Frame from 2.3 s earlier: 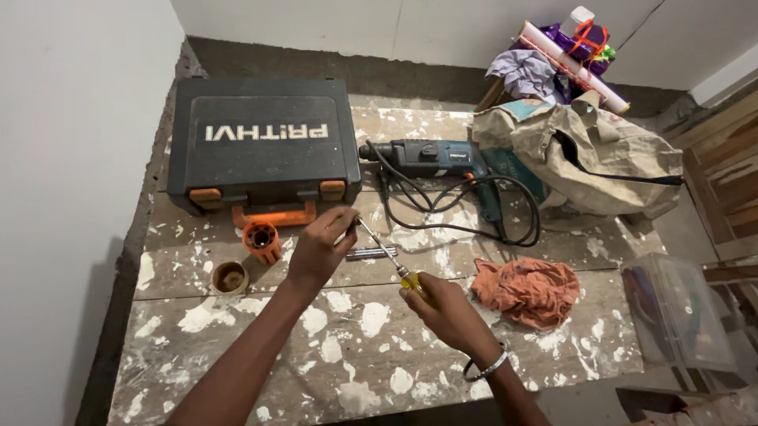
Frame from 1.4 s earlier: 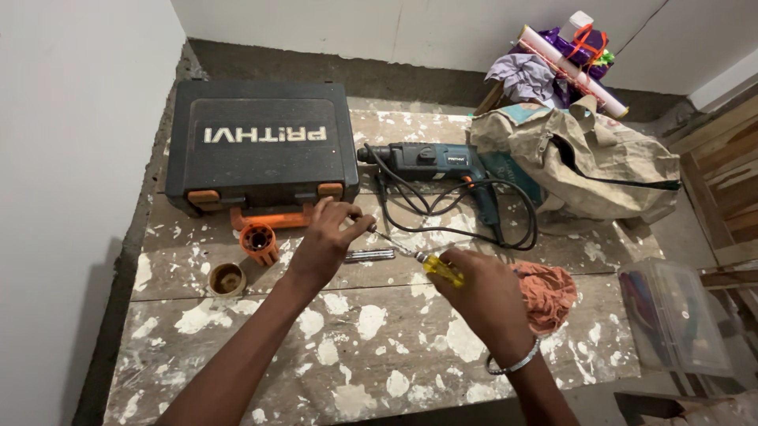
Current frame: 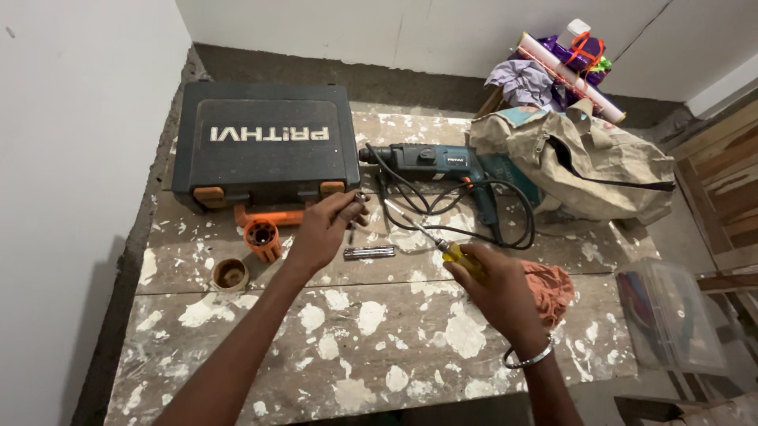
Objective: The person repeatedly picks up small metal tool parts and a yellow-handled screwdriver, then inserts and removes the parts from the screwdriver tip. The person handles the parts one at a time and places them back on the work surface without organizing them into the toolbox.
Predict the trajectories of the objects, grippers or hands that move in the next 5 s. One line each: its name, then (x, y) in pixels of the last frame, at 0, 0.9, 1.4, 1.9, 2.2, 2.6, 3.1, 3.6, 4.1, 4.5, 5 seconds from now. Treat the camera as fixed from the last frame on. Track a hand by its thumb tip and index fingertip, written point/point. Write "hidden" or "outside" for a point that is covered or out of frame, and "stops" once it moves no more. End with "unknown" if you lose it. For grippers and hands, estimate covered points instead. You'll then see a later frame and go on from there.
yellow screwdriver handle: (464, 262) (467, 262) (458, 296) (450, 295) (444, 295) (441, 294) (435, 288) (434, 281) (433, 282) (434, 287) (433, 296)
metal socket-head bit: (354, 220) (345, 256) (364, 259) (370, 253) (363, 267) (341, 266) (341, 268) (320, 271) stops
thin metal screwdriver bit: (418, 227) (445, 213) (442, 234) (431, 242) (422, 243) (419, 242) (413, 239) (413, 241) (409, 243) (406, 249) (403, 260)
left hand: (357, 205)/(364, 193) (331, 228)/(345, 228) (362, 244)/(363, 236) (371, 259)/(374, 243) (362, 253)/(364, 239) (334, 240)/(348, 237) (339, 259)/(336, 247) (326, 265)/(313, 249) (331, 264)/(318, 259) stops
right hand: (447, 268)/(458, 249) (466, 260)/(457, 248) (447, 278)/(448, 263) (438, 288)/(437, 271) (432, 288)/(431, 270) (430, 286)/(426, 268) (425, 284)/(422, 266) (425, 283)/(422, 267) (424, 286)/(420, 268) (423, 292)/(421, 272) (419, 297)/(416, 280)

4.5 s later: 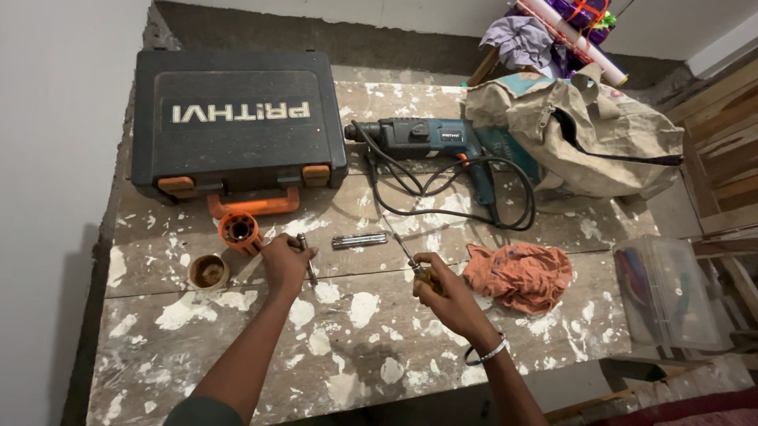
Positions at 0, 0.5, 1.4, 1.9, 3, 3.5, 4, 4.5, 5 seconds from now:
yellow screwdriver handle: (426, 278) (425, 288) (427, 328) (432, 341) (434, 346) (423, 311) (429, 314) (427, 315) (385, 280)
thin metal screwdriver bit: (396, 238) (393, 251) (394, 261) (388, 269) (398, 264) (385, 256) (349, 238) (363, 257) (325, 245)
left hand: (317, 251)/(300, 252) (316, 253)/(301, 250) (384, 267)/(396, 257) (373, 257)/(389, 252) (385, 245)/(398, 250) (370, 234)/(376, 232) (326, 215)/(334, 214) (334, 244)/(343, 238) (298, 245)/(309, 236)
right hand: (415, 284)/(413, 263) (410, 290)/(408, 271) (409, 298)/(397, 288) (411, 304)/(392, 305) (408, 307)/(400, 309) (400, 299)/(400, 286) (403, 308)/(398, 295) (402, 274)/(400, 273) (357, 250)/(357, 246)

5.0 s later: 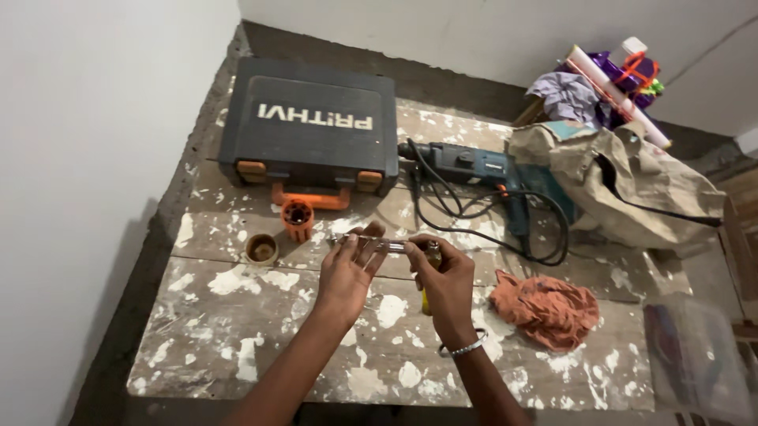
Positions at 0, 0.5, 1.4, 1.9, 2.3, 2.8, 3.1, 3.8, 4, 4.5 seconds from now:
yellow screwdriver handle: (429, 278) (358, 213) (328, 206) (333, 209) (353, 218) (415, 251) (442, 267) (468, 293) stops
thin metal screwdriver bit: (377, 240) (319, 214) (304, 200) hidden hidden hidden hidden hidden hidden hidden
left hand: (349, 238)/(361, 232) (300, 234)/(286, 231) (304, 229)/(287, 202) (309, 228)/(289, 203) (321, 225)/(306, 200) (369, 248)/(366, 235) (380, 258)/(380, 246) (381, 261)/(382, 257) stops
right hand: (408, 247)/(407, 244) (334, 209)/(339, 200) (312, 199)/(314, 189) (317, 204)/(319, 194) (337, 214)/(341, 206) (401, 248)/(404, 238) (430, 265)/(434, 255) (455, 288)/(461, 280) stops

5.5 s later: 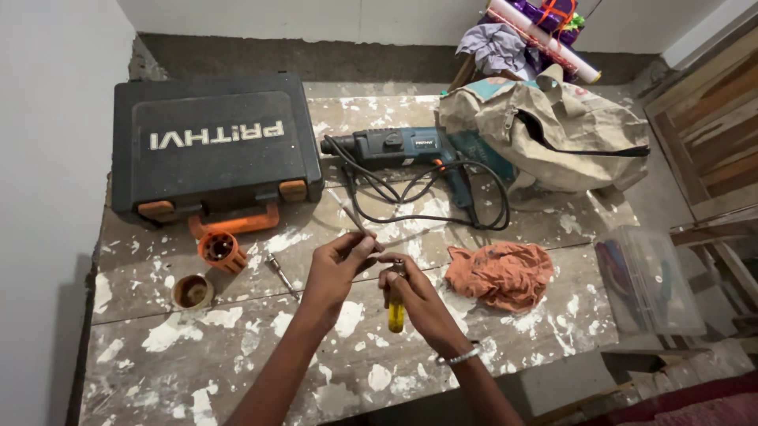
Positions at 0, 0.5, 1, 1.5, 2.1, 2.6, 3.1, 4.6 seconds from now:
yellow screwdriver handle: (396, 303) (395, 282) (401, 270) (410, 271) (415, 280) (425, 292) (438, 278) (454, 222)
dark metal screwdriver bit: (354, 220) (359, 215) (361, 210) (365, 210) (402, 197) (382, 210) (375, 217) (410, 279)
left hand: (368, 243)/(378, 243) (377, 242)/(391, 240) (381, 241)/(397, 234) (386, 245)/(398, 234) (378, 217)/(391, 194) (383, 198)/(393, 202) (366, 203)/(375, 214) (416, 269)/(429, 274)
right hand: (391, 275)/(379, 263) (386, 278)/(391, 250) (393, 276)/(397, 250) (396, 269)/(401, 247) (405, 259)/(409, 241) (418, 259)/(402, 258) (428, 295)/(427, 248) (454, 220)/(449, 213)

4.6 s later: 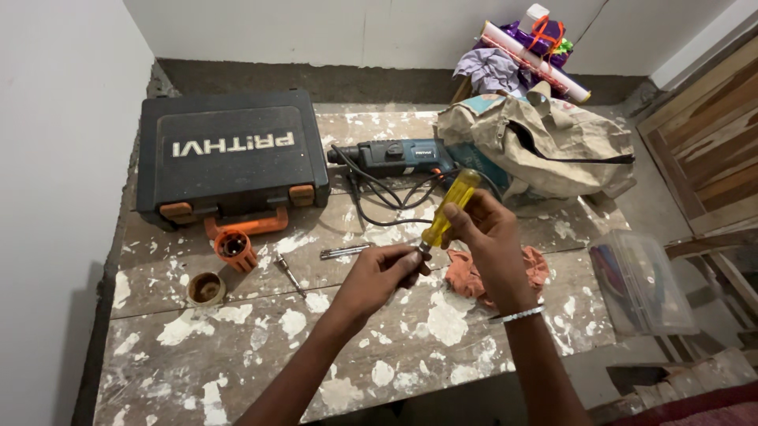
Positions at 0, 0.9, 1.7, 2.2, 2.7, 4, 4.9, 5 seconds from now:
yellow screwdriver handle: (450, 209) (501, 221) (378, 238) (303, 230) (265, 213) (344, 223) (419, 256) (420, 258)
dark metal screwdriver bit: (411, 263) (428, 240) (347, 250) (272, 254) hidden hidden hidden hidden
left hand: (417, 256)/(428, 262) (393, 248)/(405, 242) (340, 242)/(341, 226) (275, 256)/(260, 241) (231, 265)/(216, 244) (297, 252)/(287, 234) (328, 266)/(327, 261) (332, 270)/(330, 268)
right hand: (449, 207)/(445, 203) (517, 210)/(504, 219) (356, 250)/(363, 244) (284, 240)/(296, 236) (246, 219)/(257, 209) (332, 206)/(334, 222) (410, 239)/(406, 248) (412, 238)/(406, 247)

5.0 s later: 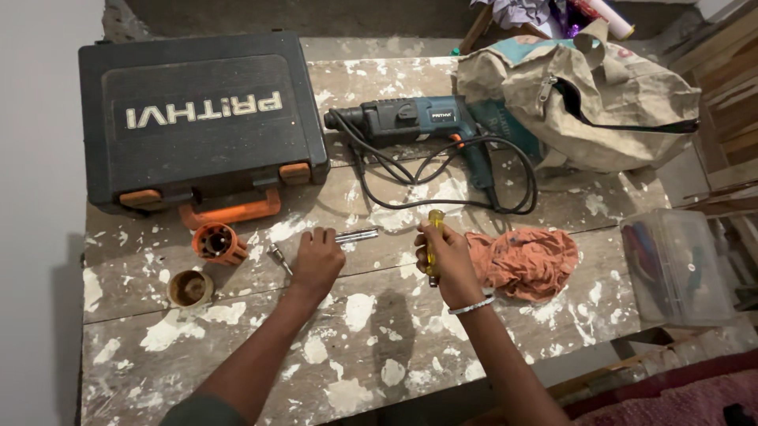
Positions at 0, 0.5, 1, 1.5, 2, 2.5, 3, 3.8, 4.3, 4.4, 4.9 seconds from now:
yellow screwdriver handle: (435, 246) (438, 244) (439, 227) (455, 216) (460, 216) (468, 215) (485, 220) (495, 229) (506, 236) (508, 239) (515, 246)
silver flat screwdriver bit: hidden (359, 246) (374, 231) (340, 231) (349, 229) (359, 232) (385, 248) (396, 243) (406, 251) (407, 253) (413, 268)
left hand: (330, 253)/(328, 251) (350, 263)/(343, 263) (366, 254)/(378, 246) (368, 223)/(371, 219) (388, 228)/(392, 216) (415, 237)/(409, 220) (436, 253)/(436, 236) (452, 247)/(452, 232) (462, 266)/(463, 246) (463, 270)/(465, 248) (475, 284)/(479, 259)
right hand: (425, 223)/(418, 233) (437, 220)/(424, 228) (442, 211)/(434, 212) (476, 199)/(450, 203) (482, 200)/(444, 200) (497, 202)/(459, 200) (511, 208)/(483, 205) (522, 210)/(504, 212) (535, 222)/(515, 221) (534, 223)/(517, 223) (543, 232)/(517, 228)

